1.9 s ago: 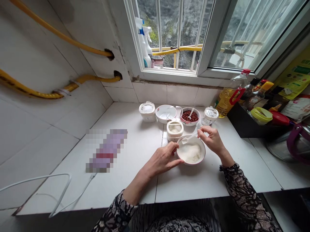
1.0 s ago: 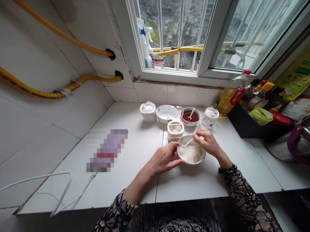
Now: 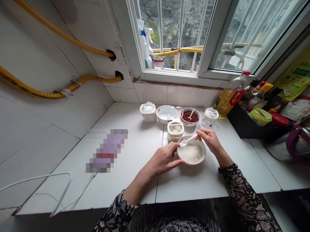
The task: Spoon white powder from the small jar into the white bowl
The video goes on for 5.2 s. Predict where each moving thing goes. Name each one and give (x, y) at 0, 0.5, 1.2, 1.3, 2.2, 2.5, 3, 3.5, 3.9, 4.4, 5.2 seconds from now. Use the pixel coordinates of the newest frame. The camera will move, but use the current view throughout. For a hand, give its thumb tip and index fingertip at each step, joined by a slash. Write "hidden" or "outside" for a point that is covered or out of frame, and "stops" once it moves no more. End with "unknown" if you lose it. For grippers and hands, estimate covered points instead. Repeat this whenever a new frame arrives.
small white plastic spoon: (188, 140) (187, 130) (190, 142) (187, 144) (189, 143) (190, 141) (191, 138) (185, 126) (190, 130) (185, 146) (187, 149)
right hand: (195, 129)/(200, 140) (195, 127)/(194, 135) (195, 134)/(199, 141) (192, 136)/(197, 144) (195, 133)/(199, 142) (197, 130)/(202, 140) (199, 127)/(203, 139) (194, 127)/(193, 133) (201, 129)/(199, 134) (191, 139)/(192, 145) (192, 139)/(195, 146)

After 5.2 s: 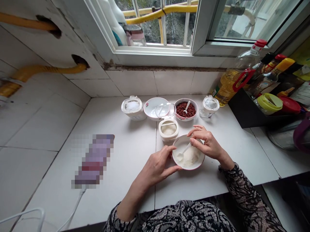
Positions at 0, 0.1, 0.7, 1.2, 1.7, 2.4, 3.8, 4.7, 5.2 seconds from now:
small white plastic spoon: (184, 152) (185, 151) (184, 128) (182, 126) (185, 152) (187, 143) (182, 150) (182, 139) (178, 130)
right hand: (190, 140)/(193, 148) (191, 138)/(194, 146) (195, 123)/(194, 133) (195, 129)/(192, 131) (190, 140)/(193, 148) (193, 129)/(197, 139) (186, 140)/(189, 147) (192, 128)/(193, 138) (189, 131)/(186, 133)

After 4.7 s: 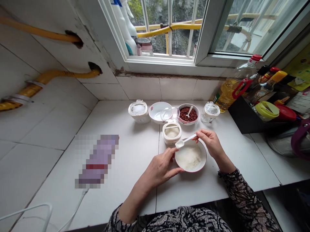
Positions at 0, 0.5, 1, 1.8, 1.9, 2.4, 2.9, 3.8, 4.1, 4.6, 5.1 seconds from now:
small white plastic spoon: (185, 141) (180, 132) (185, 150) (186, 148) (186, 148) (183, 151) stops
right hand: (195, 131)/(195, 141) (192, 134)/(189, 136) (192, 139)/(194, 146) (194, 137)/(197, 146) (194, 136)/(197, 146) (188, 143)/(191, 150) (190, 141)/(193, 148) (188, 144)/(192, 151) (190, 141)/(194, 149) stops

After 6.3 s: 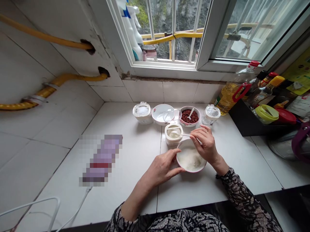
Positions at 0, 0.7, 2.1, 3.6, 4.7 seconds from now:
small white plastic spoon: (180, 135) (185, 133) (186, 145) (188, 149) (185, 128)
right hand: (192, 136)/(189, 138) (196, 135)/(194, 139) (193, 142)/(192, 146) (195, 137)/(197, 146) (195, 125)/(193, 132)

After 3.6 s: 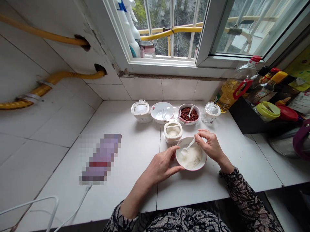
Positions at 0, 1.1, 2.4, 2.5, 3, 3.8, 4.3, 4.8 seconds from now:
small white plastic spoon: (187, 148) (184, 126) (191, 152) (191, 151) (185, 129) (189, 148) (189, 150) (189, 143)
right hand: (195, 135)/(196, 144) (194, 123)/(192, 130) (196, 137)/(200, 146) (196, 136)/(200, 145) (195, 126)/(193, 134) (196, 140)/(196, 146) (195, 138)/(197, 146) (197, 131)/(199, 141)

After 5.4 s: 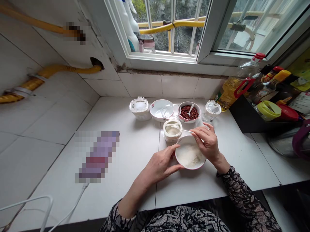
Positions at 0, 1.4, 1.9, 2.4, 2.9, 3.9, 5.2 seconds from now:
small white plastic spoon: (182, 130) (186, 146) (187, 144) (186, 125) (189, 140) (187, 148) (187, 139)
left hand: (183, 166)/(181, 147) (184, 166)/(180, 148) (185, 166)/(182, 148) (184, 165)/(181, 147) (184, 165)/(181, 147) (183, 165)/(180, 147) (181, 159)/(181, 142)
right hand: (193, 133)/(189, 134) (194, 136)/(197, 144) (195, 132)/(199, 142) (196, 129)/(193, 132) (201, 134)/(198, 140) (195, 138)/(196, 144) (198, 133)/(196, 139)

